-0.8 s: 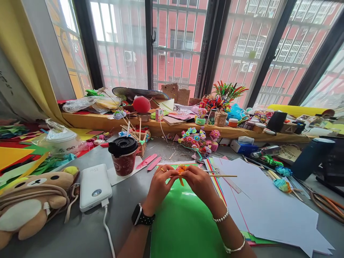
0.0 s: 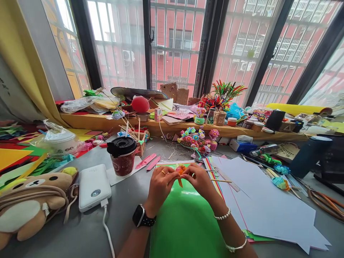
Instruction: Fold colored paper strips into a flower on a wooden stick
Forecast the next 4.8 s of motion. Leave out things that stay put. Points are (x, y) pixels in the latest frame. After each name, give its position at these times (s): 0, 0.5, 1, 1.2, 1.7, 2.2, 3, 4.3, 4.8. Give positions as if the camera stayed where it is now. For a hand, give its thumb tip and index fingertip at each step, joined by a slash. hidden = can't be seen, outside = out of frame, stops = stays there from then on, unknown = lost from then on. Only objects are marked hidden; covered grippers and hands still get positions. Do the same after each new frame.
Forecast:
multicolored folded paper flower: (181, 173) (180, 173) (178, 170) (174, 173) (171, 174) (172, 173) (170, 173) (170, 175) (171, 178)
thin wooden stick: (205, 179) (202, 181) (192, 172) (191, 178) (188, 177) (188, 176) (186, 177) (191, 177) (188, 180)
left hand: (178, 176)/(181, 175) (177, 176)/(182, 176) (162, 164)/(164, 157) (160, 160)/(170, 159) (167, 167)/(172, 158) (167, 166)/(173, 159) (165, 165)/(171, 157) (164, 165)/(172, 157) (167, 169)/(173, 158)
right hand: (181, 174)/(183, 178) (180, 176)/(180, 178) (183, 173)/(182, 175) (179, 178)/(177, 181) (178, 178)/(176, 180) (177, 178)/(176, 180) (177, 178)/(175, 178) (172, 190)/(178, 177) (177, 180)/(176, 182)

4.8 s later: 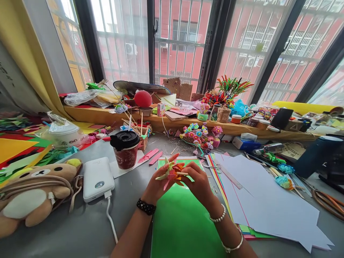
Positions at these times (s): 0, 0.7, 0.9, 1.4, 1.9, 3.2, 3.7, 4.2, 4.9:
multicolored folded paper flower: (173, 173) (174, 173) (175, 173) (175, 170) (176, 171) (181, 172) (181, 173) (181, 173) (179, 169)
thin wooden stick: (191, 175) (194, 179) (194, 178) (196, 167) (196, 172) (198, 171) stops
left hand: (170, 164)/(176, 153) (168, 167)/(174, 153) (169, 168)/(175, 154) (169, 166)/(172, 152) (171, 168)/(176, 155) (179, 180)/(180, 164) (178, 180)/(180, 166) (179, 180)/(180, 166) (179, 180)/(179, 161)
right hand: (180, 175)/(179, 177) (180, 178)/(180, 177) (182, 176)/(182, 178) (178, 179)/(181, 162) (180, 178)/(178, 165) (185, 174)/(183, 170) (184, 174)/(183, 170) (184, 174)/(183, 171) (186, 173)/(184, 165)

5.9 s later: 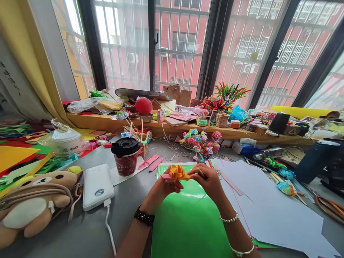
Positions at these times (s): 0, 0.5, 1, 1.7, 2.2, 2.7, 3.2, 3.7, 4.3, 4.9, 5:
multicolored folded paper flower: (175, 174) (179, 173) (182, 172) (179, 172) (178, 172) (183, 181) (184, 198) (185, 196) stops
thin wooden stick: (202, 174) (204, 173) (203, 174) (198, 178) (197, 178) (201, 182) stops
left hand: (172, 167)/(180, 176) (171, 167)/(183, 178) (180, 175)/(179, 170) (181, 179)/(183, 178) (180, 179)/(184, 176) (181, 179)/(182, 180) (182, 189)/(180, 190) (184, 189)/(182, 186) (184, 185)/(182, 183) stops
right hand: (189, 174)/(188, 176) (192, 168)/(193, 175) (192, 167)/(191, 172) (186, 171)/(187, 177) (186, 172)/(186, 178) (183, 179)/(184, 176) (180, 191)/(186, 189) (182, 186)/(187, 185) (182, 185)/(186, 183) stops

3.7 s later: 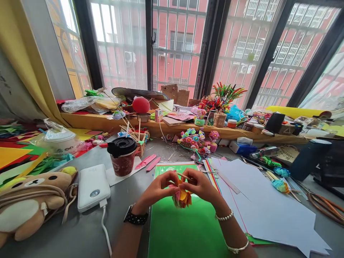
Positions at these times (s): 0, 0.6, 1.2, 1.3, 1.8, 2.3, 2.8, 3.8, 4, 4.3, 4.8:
multicolored folded paper flower: (182, 195) (181, 195) (181, 193) (181, 194) (180, 191) (181, 187) (179, 184) (181, 181) (181, 182) (179, 185) (179, 188)
left hand: (181, 189)/(179, 185) (181, 185)/(179, 183) (181, 183)/(178, 181) (181, 182)/(178, 181) (180, 182)/(177, 181) (179, 180)/(177, 180) (178, 179)/(176, 180) (176, 180)/(180, 182) (176, 179)/(178, 181) (176, 179)/(178, 179) (178, 181)/(176, 180)
right hand: (179, 185)/(184, 184) (180, 184)/(183, 183) (180, 183)/(183, 182) (180, 183)/(183, 182) (180, 181)/(183, 182) (181, 179)/(181, 180) (181, 179)/(182, 181) (182, 180)/(182, 182) (182, 179)/(181, 181) (180, 179)/(179, 180) (180, 181)/(180, 181)

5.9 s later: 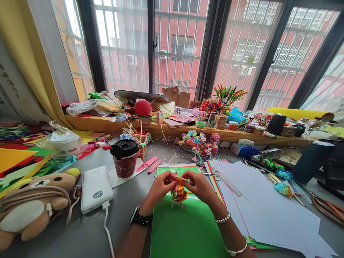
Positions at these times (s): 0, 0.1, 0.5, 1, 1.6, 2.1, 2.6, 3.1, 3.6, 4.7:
multicolored folded paper flower: (179, 193) (179, 193) (179, 188) (181, 183) (180, 183) (180, 178) (179, 178) (178, 176) (178, 177) (181, 183)
thin wooden stick: (198, 184) (198, 184) (197, 184) (199, 183) (198, 181) (197, 175) (197, 179) (193, 183) (192, 183) (198, 180)
left hand: (180, 181)/(176, 183) (180, 181)/(176, 183) (178, 177)/(177, 175) (185, 186)/(182, 178) (184, 185)/(181, 177) (182, 179)/(180, 171) (179, 178)/(179, 174) (175, 178)/(178, 175) (176, 176)/(178, 173) (176, 178)/(180, 177)
right hand: (181, 182)/(182, 183) (180, 182)/(181, 183) (181, 178)/(182, 180) (185, 177)/(180, 173) (184, 179)/(180, 175) (187, 174)/(183, 172) (185, 177)/(179, 175) (182, 180)/(176, 177) (182, 179)/(175, 176) (184, 181)/(180, 179)

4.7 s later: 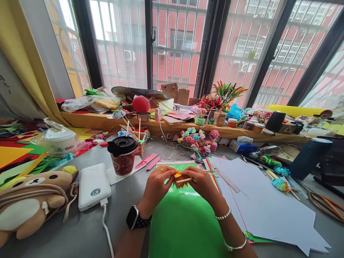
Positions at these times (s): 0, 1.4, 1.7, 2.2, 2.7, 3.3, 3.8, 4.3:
multicolored folded paper flower: (180, 180) (180, 200) (180, 200) (179, 187) (178, 189) (177, 189) stops
left hand: (174, 175)/(179, 174) (177, 190)/(175, 195) (178, 191)/(177, 195) (173, 168)/(177, 175) (181, 177)/(177, 180) (181, 180)/(180, 181) (180, 177)/(179, 178) (179, 177)/(177, 178)
right hand: (183, 178)/(179, 176) (182, 188)/(183, 192) (179, 188)/(178, 188) (182, 176)/(180, 177) (181, 182)/(178, 181) (180, 180)/(181, 182) stops

